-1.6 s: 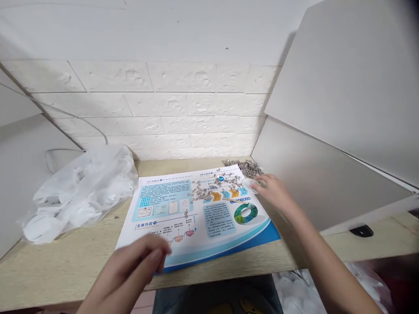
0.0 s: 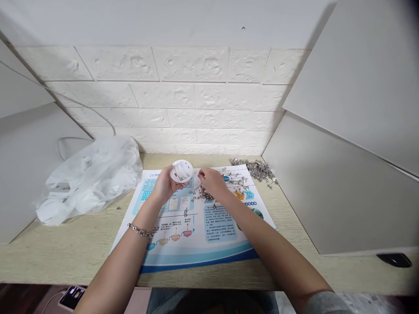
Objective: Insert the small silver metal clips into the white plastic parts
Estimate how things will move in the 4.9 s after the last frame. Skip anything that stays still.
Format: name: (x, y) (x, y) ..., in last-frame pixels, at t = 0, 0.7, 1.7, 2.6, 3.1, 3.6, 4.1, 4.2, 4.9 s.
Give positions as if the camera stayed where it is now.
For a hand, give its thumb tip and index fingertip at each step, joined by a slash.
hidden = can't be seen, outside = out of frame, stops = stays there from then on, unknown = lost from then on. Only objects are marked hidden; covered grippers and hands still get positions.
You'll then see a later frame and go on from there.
round white plastic part: (182, 171) (205, 193) (208, 186) (207, 183) (205, 182) (209, 187) (206, 181) (205, 180) (198, 175)
left hand: (177, 166)/(187, 167) (205, 187)/(209, 190) (207, 190)/(212, 173) (210, 194)/(204, 178) (208, 193)/(202, 176) (211, 201)/(211, 176) (209, 195)/(201, 174) (208, 191)/(198, 173) (201, 180)/(201, 177)
right hand: (201, 174)/(199, 178) (211, 190)/(206, 189) (216, 186)/(210, 185) (220, 180)/(215, 178) (217, 182)/(212, 181) (216, 181)/(213, 184) (221, 179)/(217, 179) stops

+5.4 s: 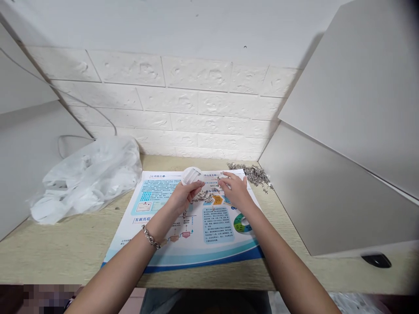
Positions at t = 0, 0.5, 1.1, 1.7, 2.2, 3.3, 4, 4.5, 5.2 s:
round white plastic part: (192, 177) (212, 189) (207, 186) (205, 187) (199, 182) (207, 188) stops
left hand: (203, 183)/(201, 180) (211, 201)/(208, 171) (199, 194)/(190, 167) (195, 193)/(193, 168) (206, 186)/(205, 188) (210, 192)/(214, 180) (211, 192)/(214, 179) (212, 193)/(214, 178) (211, 193)/(216, 181)
right hand: (219, 182)/(216, 185) (218, 181)/(220, 191) (237, 210)/(238, 208) (237, 209)/(239, 209) (230, 201)/(233, 203) (216, 191)/(212, 184) (217, 189)/(212, 181) (218, 189)/(212, 183) (218, 190)/(212, 188)

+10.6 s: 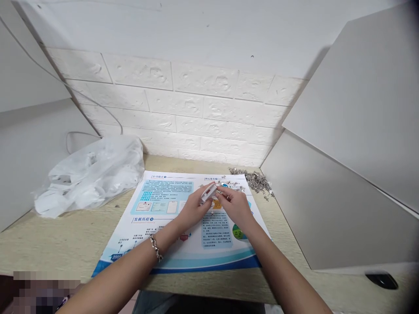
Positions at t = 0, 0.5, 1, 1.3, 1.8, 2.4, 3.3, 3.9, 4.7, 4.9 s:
right hand: (218, 194)/(212, 188) (219, 193)/(215, 194) (221, 191)/(216, 195) (218, 194)/(214, 192) (220, 190)/(216, 193) (219, 193)/(216, 194) (218, 190)/(215, 191) (220, 189)/(218, 192) stops

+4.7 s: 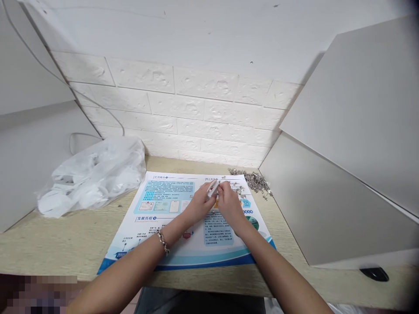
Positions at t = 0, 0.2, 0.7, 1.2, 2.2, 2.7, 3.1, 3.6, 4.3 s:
round white plastic part: (213, 188) (213, 188) (211, 188) (210, 189) (210, 192) (211, 192) (210, 192) (201, 183) (190, 182)
left hand: (216, 194)/(222, 190) (215, 194)/(222, 190) (213, 195)/(220, 191) (212, 196)/(219, 187) (211, 197)/(221, 186) (212, 197)/(221, 186) (214, 198)/(221, 188) (204, 187)/(207, 180) (196, 183)/(191, 176)
right hand: (220, 188)/(220, 194) (219, 189)/(219, 194) (219, 190)/(216, 193) (219, 190)/(217, 194) (219, 195)/(217, 197) (220, 195)/(217, 197) (220, 196)/(218, 200) (219, 194)/(213, 188) (216, 199)/(209, 194)

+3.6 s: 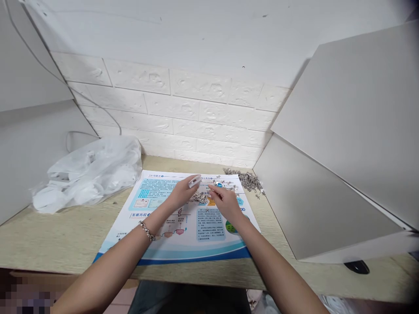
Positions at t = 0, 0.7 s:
round white plastic part: (194, 181) (185, 181)
left hand: (198, 185)/(201, 178) (190, 182)/(186, 175)

